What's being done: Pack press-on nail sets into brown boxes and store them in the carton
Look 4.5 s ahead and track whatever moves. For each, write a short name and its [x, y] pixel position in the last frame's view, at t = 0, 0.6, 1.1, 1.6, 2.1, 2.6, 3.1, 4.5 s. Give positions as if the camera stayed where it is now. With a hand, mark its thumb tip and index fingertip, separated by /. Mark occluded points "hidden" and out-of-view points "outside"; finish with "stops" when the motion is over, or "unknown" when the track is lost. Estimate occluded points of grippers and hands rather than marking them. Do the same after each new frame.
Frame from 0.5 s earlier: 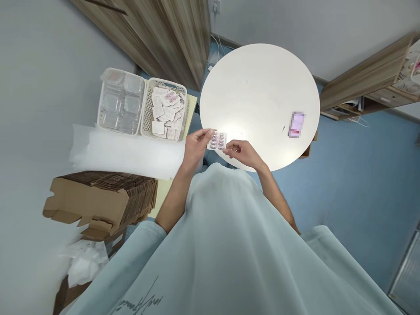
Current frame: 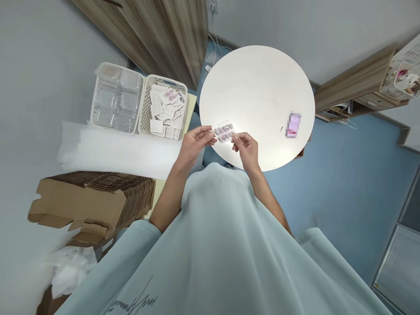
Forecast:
pink press-on nail set card: [224, 132] [214, 133] [211, 128] [209, 132] [208, 132] [212, 132] [211, 140] [211, 137]
left hand: [217, 131]/[214, 129] [209, 130]/[214, 119] [210, 130]/[205, 117] [200, 128]/[204, 124] [206, 128]/[212, 125] [208, 132]/[206, 126] [205, 139]/[209, 130] [206, 136]/[201, 132]
right hand: [233, 131]/[234, 141] [217, 135]/[220, 145] [215, 135]/[219, 140] [216, 133]/[221, 140] [212, 136]/[217, 140] [216, 135]/[221, 141] [219, 140]/[221, 146] [216, 139]/[222, 143]

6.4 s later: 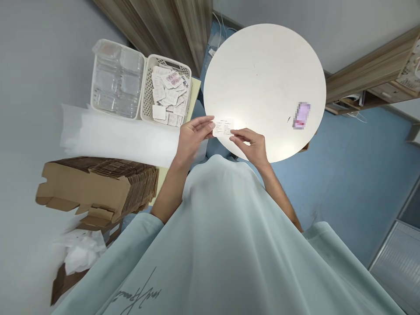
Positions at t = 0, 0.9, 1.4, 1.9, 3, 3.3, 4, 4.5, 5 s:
clear plastic hinged case: hidden hidden hidden hidden hidden [121, 83] [135, 83] [206, 130] [243, 144]
left hand: [219, 122]/[214, 119] [231, 127]/[228, 121] [222, 128]/[219, 119] [211, 130]/[210, 120] [124, 104]/[111, 97] [140, 87]/[126, 76] [150, 94]/[129, 71] [213, 140]/[207, 118] [249, 152]/[242, 136]
right hand: [228, 137]/[228, 134] [231, 135]/[232, 133] [228, 131]/[231, 135] [232, 135]/[232, 134] [169, 126]/[170, 124] [165, 121]/[166, 119] [168, 114]/[175, 115] [204, 135]/[206, 117] [246, 148]/[240, 134]

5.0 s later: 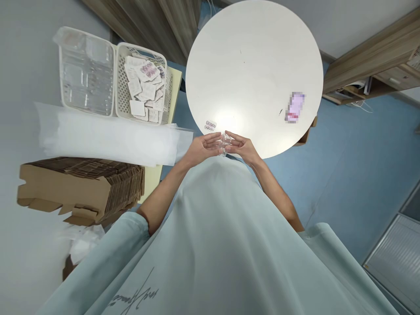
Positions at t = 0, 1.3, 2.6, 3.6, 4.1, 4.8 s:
pink press-on nail set card: [210, 126] [211, 125] [214, 137] [210, 149] [207, 149] [203, 139]
clear plastic hinged case: [222, 143] [173, 135] [212, 133] [211, 139] [207, 137] [202, 138]
left hand: [226, 152]/[223, 134] [167, 131]/[168, 129] [208, 127]/[210, 128] [206, 131]/[211, 130] [203, 142]/[209, 141] [197, 130]/[206, 130]
right hand: [223, 148]/[222, 131] [212, 130]/[216, 123] [218, 137]/[221, 130] [218, 117]/[221, 123] [213, 112]/[217, 118] [210, 148]/[210, 142]

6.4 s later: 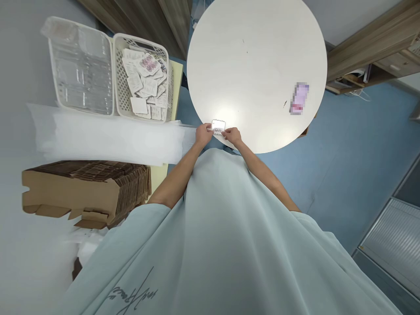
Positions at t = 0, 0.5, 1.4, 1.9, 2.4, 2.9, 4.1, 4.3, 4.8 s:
white foam wrapping sheet: [108, 136] [108, 136] [108, 136] [104, 136] [145, 134] [189, 123] [247, 94] [244, 94] [243, 96]
left hand: [213, 132]/[213, 125] [211, 134]/[212, 125] [159, 144]/[152, 139] [148, 147]/[154, 146] [133, 157]/[142, 153] [170, 143]/[177, 138] [237, 110]/[240, 104] [233, 112]/[235, 105] [218, 134]/[218, 123]
right hand: [223, 133]/[224, 137] [225, 133]/[223, 135] [167, 133]/[168, 132] [155, 138]/[160, 137] [121, 129]/[142, 120] [192, 135]/[207, 134] [256, 125]/[255, 130] [253, 127]/[254, 132] [256, 126]/[259, 132]

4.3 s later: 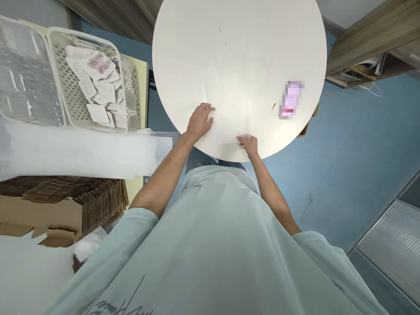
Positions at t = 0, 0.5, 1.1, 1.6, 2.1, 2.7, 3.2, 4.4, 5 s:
pink press-on nail set card: hidden [197, 132] [228, 130] [226, 131] hidden hidden hidden hidden hidden
clear plastic hinged case: hidden [197, 132] [228, 129] [227, 131] hidden hidden hidden hidden hidden
white foam wrapping sheet: [228, 94] [227, 98] [232, 98] [225, 95] [222, 96] [222, 97] [226, 105] [217, 105] [217, 107]
left hand: [213, 118]/[216, 109] [199, 142]/[198, 129] [229, 136]/[229, 122] [229, 134]/[225, 122] [217, 130]/[218, 131] [215, 130]/[216, 133] [233, 146]/[231, 128] [213, 129]/[213, 131] [228, 132]/[224, 117]
right hand: [237, 135]/[239, 139] [241, 133]/[245, 139] [249, 130]/[250, 137] [230, 136]/[228, 138] [219, 139]/[219, 138] [226, 128]/[229, 133] unknown

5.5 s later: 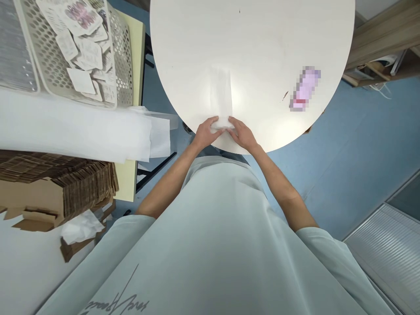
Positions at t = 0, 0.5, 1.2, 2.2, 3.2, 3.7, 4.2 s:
white foam wrapping sheet: [221, 103] [220, 103] [220, 116] [219, 117] [187, 97] stops
left hand: [223, 129]/[220, 119] [219, 110]/[214, 103] [221, 133]/[220, 121] [213, 116]/[207, 113] [182, 106]/[180, 97] [148, 145]/[149, 138] [69, 188]/[64, 181]
right hand: [227, 128]/[226, 120] [227, 106]/[227, 103] [224, 133]/[223, 124] [226, 120]/[227, 120] [199, 110]/[202, 105] [201, 122]/[199, 124] [138, 138]/[149, 138]

